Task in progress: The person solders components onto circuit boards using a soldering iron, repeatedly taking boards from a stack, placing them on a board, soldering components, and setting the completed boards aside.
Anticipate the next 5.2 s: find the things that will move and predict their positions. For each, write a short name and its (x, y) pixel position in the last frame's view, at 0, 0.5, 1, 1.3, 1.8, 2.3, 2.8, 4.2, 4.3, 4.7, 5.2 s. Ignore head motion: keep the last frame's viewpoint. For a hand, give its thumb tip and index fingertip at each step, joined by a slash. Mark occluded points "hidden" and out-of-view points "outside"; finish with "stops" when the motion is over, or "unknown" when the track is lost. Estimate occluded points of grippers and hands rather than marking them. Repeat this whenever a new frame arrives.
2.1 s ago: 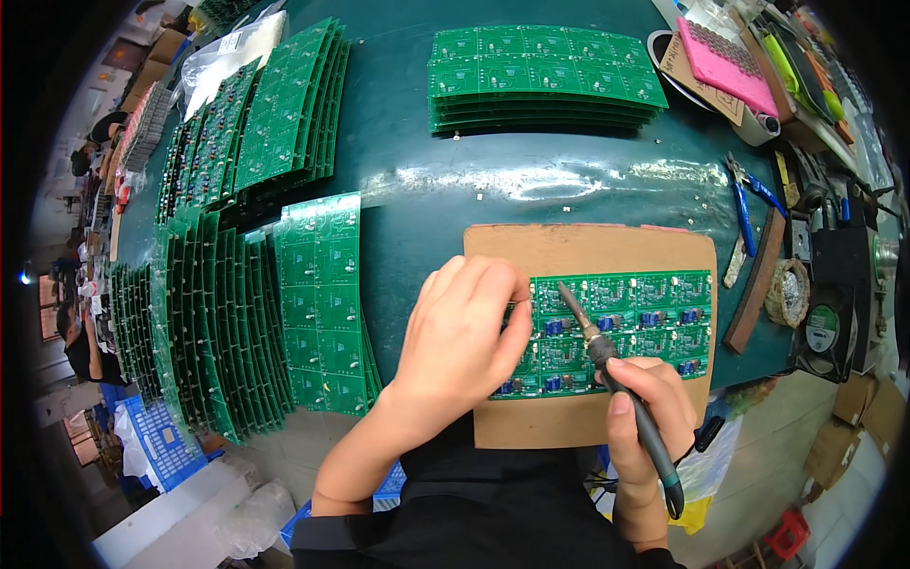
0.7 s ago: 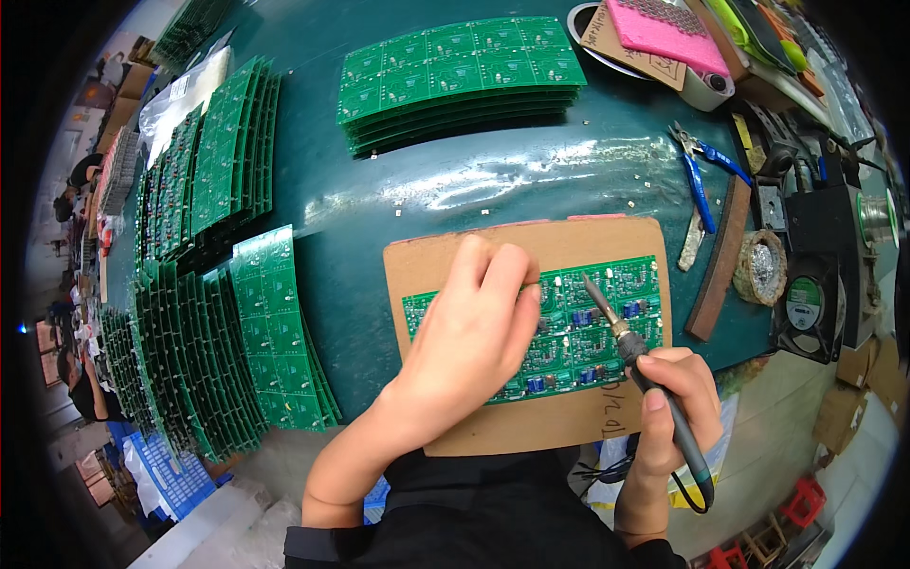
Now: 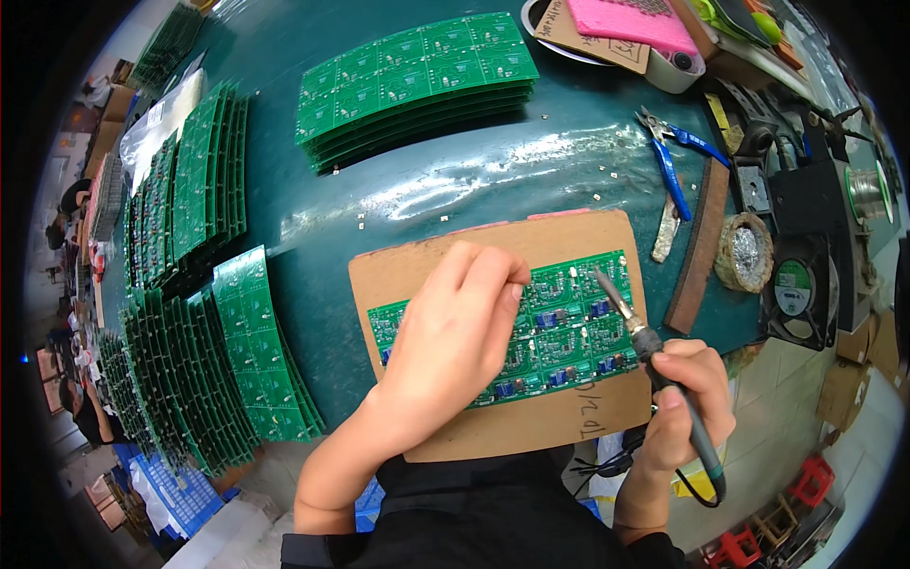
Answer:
grey soldering iron: (660, 367) (661, 360) (731, 379) (681, 407) (472, 455) (500, 462) (514, 449) (615, 427) (613, 425) (666, 423) (660, 413)
left hand: (512, 291)/(511, 277) (568, 277)/(565, 261) (563, 281)/(562, 269) (424, 332)/(422, 322) (381, 376)/(377, 374) (386, 382)/(379, 377) (432, 364)/(425, 359) (520, 350)/(521, 341) (521, 348)/(521, 339) (546, 349)/(544, 339) (573, 333)/(575, 325)
right hand: (658, 391)/(656, 354) (654, 370)/(655, 339) (731, 342)/(739, 313) (668, 417)/(680, 388) (469, 462)/(464, 440) (494, 471)/(495, 447) (508, 456)/(506, 435) (611, 438)/(614, 413) (608, 435)/(609, 412) (659, 438)/(661, 410) (656, 424)/(654, 400)

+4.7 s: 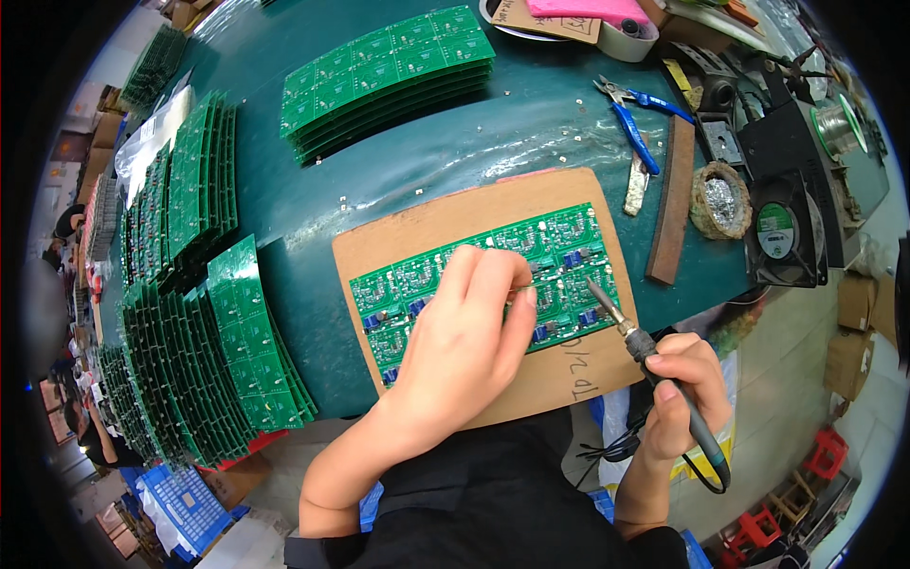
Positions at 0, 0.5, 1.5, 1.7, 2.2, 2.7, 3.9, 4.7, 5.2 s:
grey soldering iron: (660, 368) (652, 361) (685, 333) (681, 306) (651, 300) (707, 394) outside (679, 154) (621, 263)
green circuit board panel: (491, 297) (491, 297) (500, 320) (483, 354) (241, 337) (247, 327) stops
green circuit board panel: (385, 65) (385, 65) (385, 65) (385, 65) (385, 65) (385, 65) hidden (468, 211) (485, 288)
cardboard pad with red foam backing: (488, 299) (488, 299) (488, 299) (488, 299) (478, 293) (479, 309) (384, 58) (491, 271) (480, 315)
left hand: (525, 301)/(520, 289) (554, 289)/(553, 279) (406, 329)/(396, 310) (372, 432)/(352, 439) (249, 362)/(247, 374) (326, 326)/(313, 301) (297, 103)/(302, 99) (319, 292)/(306, 262) (357, 336)/(378, 330)
right hand: (655, 385)/(653, 356) (650, 373)/(645, 349) (628, 306)/(659, 298) (615, 291)/(650, 286) (606, 297)/(618, 294) (639, 376)/(686, 354) (487, 25)/outside (660, 191)/(664, 184) (621, 298)/(617, 296)

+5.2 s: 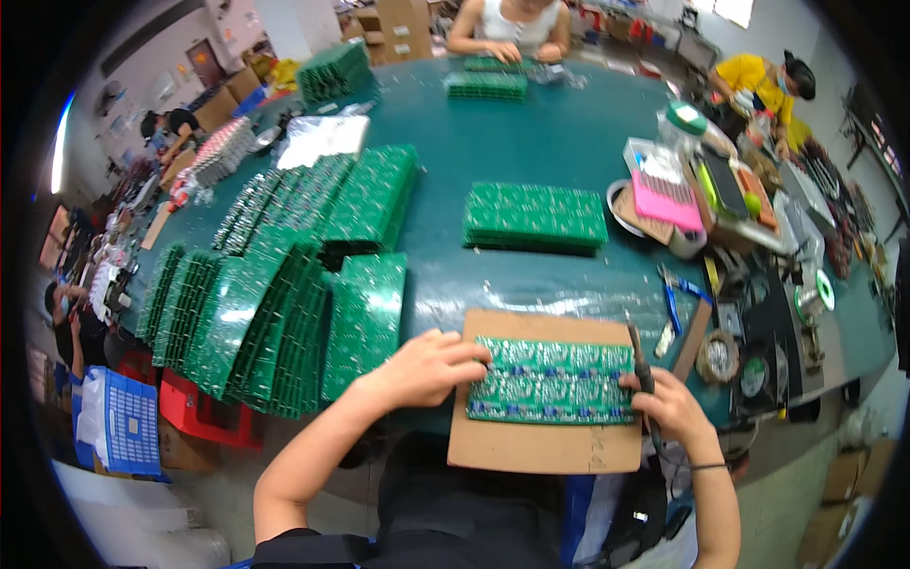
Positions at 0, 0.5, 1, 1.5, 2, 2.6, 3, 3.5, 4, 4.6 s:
grey soldering iron: (646, 384) (655, 390) (534, 402) (522, 397) (563, 403) (591, 403) (596, 403) (625, 404) (624, 405) (660, 406)
left hand: (457, 375)/(478, 376) (444, 337)/(452, 339) (468, 339)/(466, 334) (469, 347)/(469, 340) (497, 354)/(497, 346) (510, 349)/(506, 340) (539, 355)/(538, 345) (539, 350)/(537, 343) (568, 356)/(569, 345) (594, 356)/(595, 344)
right hand: (640, 408)/(638, 405) (631, 415)/(638, 388) (531, 409)/(536, 383) (519, 406)/(521, 380) (561, 409)/(565, 387) (586, 410)/(591, 390) (593, 408)/(599, 387) (623, 411)/(627, 394) (623, 410)/(627, 392) (660, 411)/(662, 394)

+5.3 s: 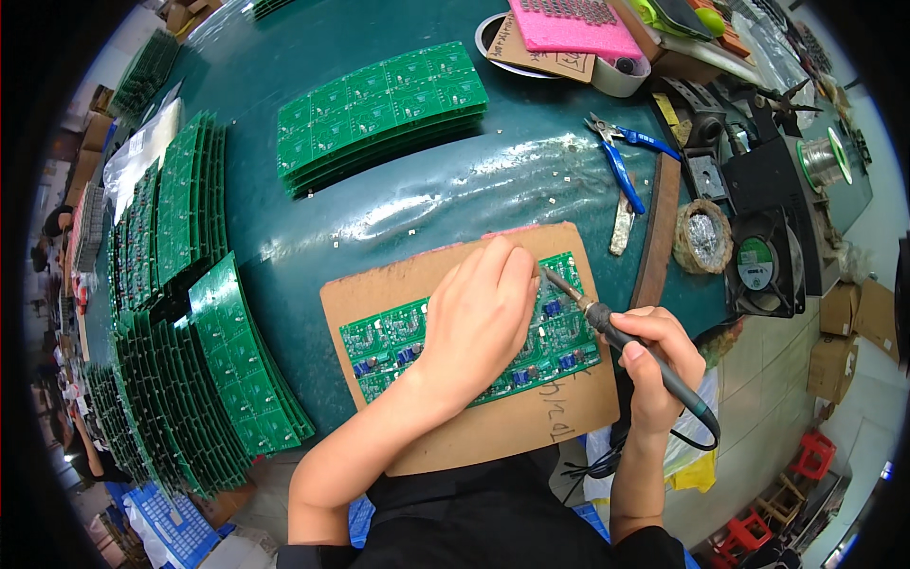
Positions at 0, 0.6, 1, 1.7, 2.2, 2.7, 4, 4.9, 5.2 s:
grey soldering iron: (626, 341) (630, 402) (453, 459) (500, 452) (487, 449) (539, 436) (636, 410) (708, 363) (634, 305)
left hand: (528, 283)/(524, 275) (380, 339)/(381, 334) (357, 389)/(355, 387) (377, 385)/(369, 379) (403, 376)/(396, 370) (444, 364)/(438, 356) (519, 349)/(515, 340) (491, 343)/(498, 329) (367, 342)/(357, 317)
right hand: (628, 348)/(622, 320) (626, 421)/(634, 391) (453, 467)/(446, 441) (497, 456)/(496, 433) (485, 453)/(483, 431) (535, 440)/(534, 416) (636, 420)/(635, 394) (696, 335)/(702, 310) (583, 344)/(602, 334)

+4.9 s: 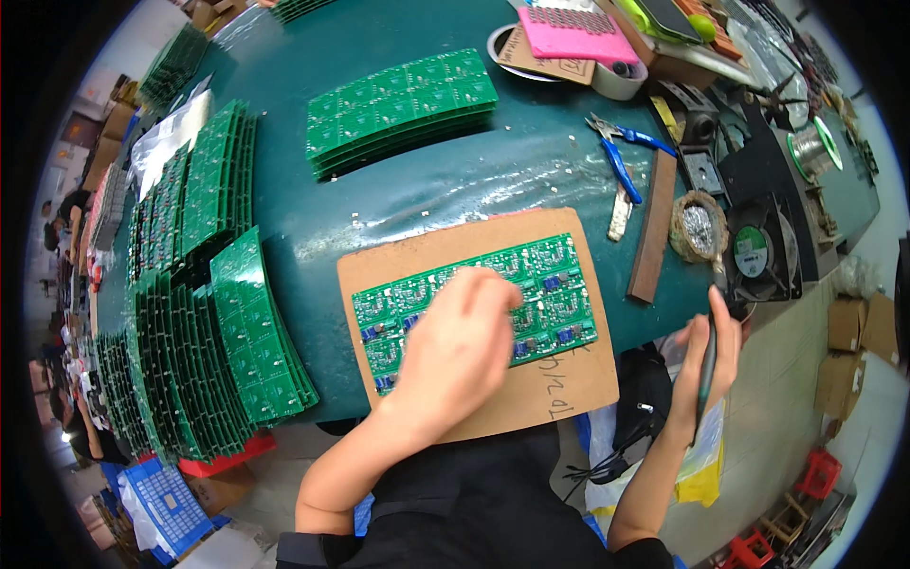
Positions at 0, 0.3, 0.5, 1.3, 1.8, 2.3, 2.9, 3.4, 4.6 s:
grey soldering iron: (710, 349) (635, 286) (678, 336) (583, 270) (609, 364) (607, 362) (615, 364) (544, 273) (628, 276)
green circuit board panel: (478, 313) (478, 314) (508, 352) (471, 367) (475, 366) (472, 366) (469, 363) (454, 386) (460, 341)
left hand: (497, 313)/(503, 298) (379, 309)/(372, 284) (400, 400)/(393, 402) (412, 426)/(409, 434) (414, 426)/(418, 438) (418, 428)/(417, 441) (420, 424)/(416, 430) (370, 371)/(353, 337) (371, 383)/(371, 381)
right hand: (698, 320)/(702, 296) (586, 325)/(604, 312) (628, 356)/(654, 355) (536, 315)/(548, 298) (553, 395)/(574, 399) (549, 394)/(574, 394) (558, 403)/(570, 406) (528, 321)/(525, 301) (594, 261)/(597, 258)

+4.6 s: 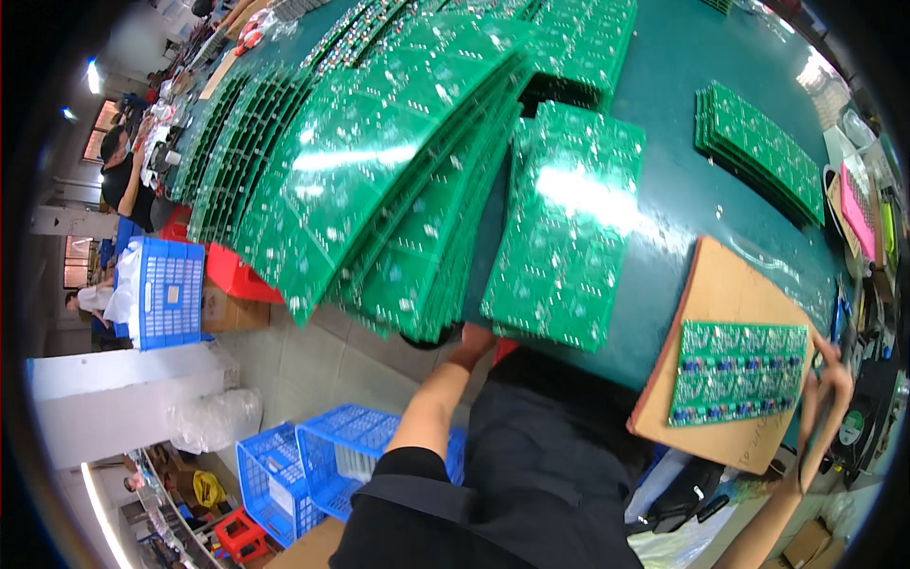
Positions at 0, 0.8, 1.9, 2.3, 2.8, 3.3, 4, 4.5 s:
grey soldering iron: (825, 398) (744, 477) (740, 535) (761, 490) (803, 418) (807, 421) (801, 322) (877, 429)
green circuit board panel: (742, 373) (742, 373) (742, 373) (742, 373) (751, 369) (757, 369) (727, 398) (746, 401)
long thin solder wire: hidden hidden (469, 448) (711, 515) hidden hidden hidden hidden
left hand: (489, 319)/(488, 317) (491, 386)/(489, 386) (187, 342)/(183, 330) (697, 529)/(710, 503) (745, 380)/(749, 373) (756, 360)/(766, 354) (733, 384)/(754, 355) (723, 455)/(748, 451)
right hand: (812, 375)/(819, 376) (689, 488)/(701, 503) (673, 551)/(697, 561) (696, 511)/(726, 526) (779, 416)/(792, 415) (809, 438)/(811, 413) (777, 357)/(790, 338) (833, 439)/(867, 433)

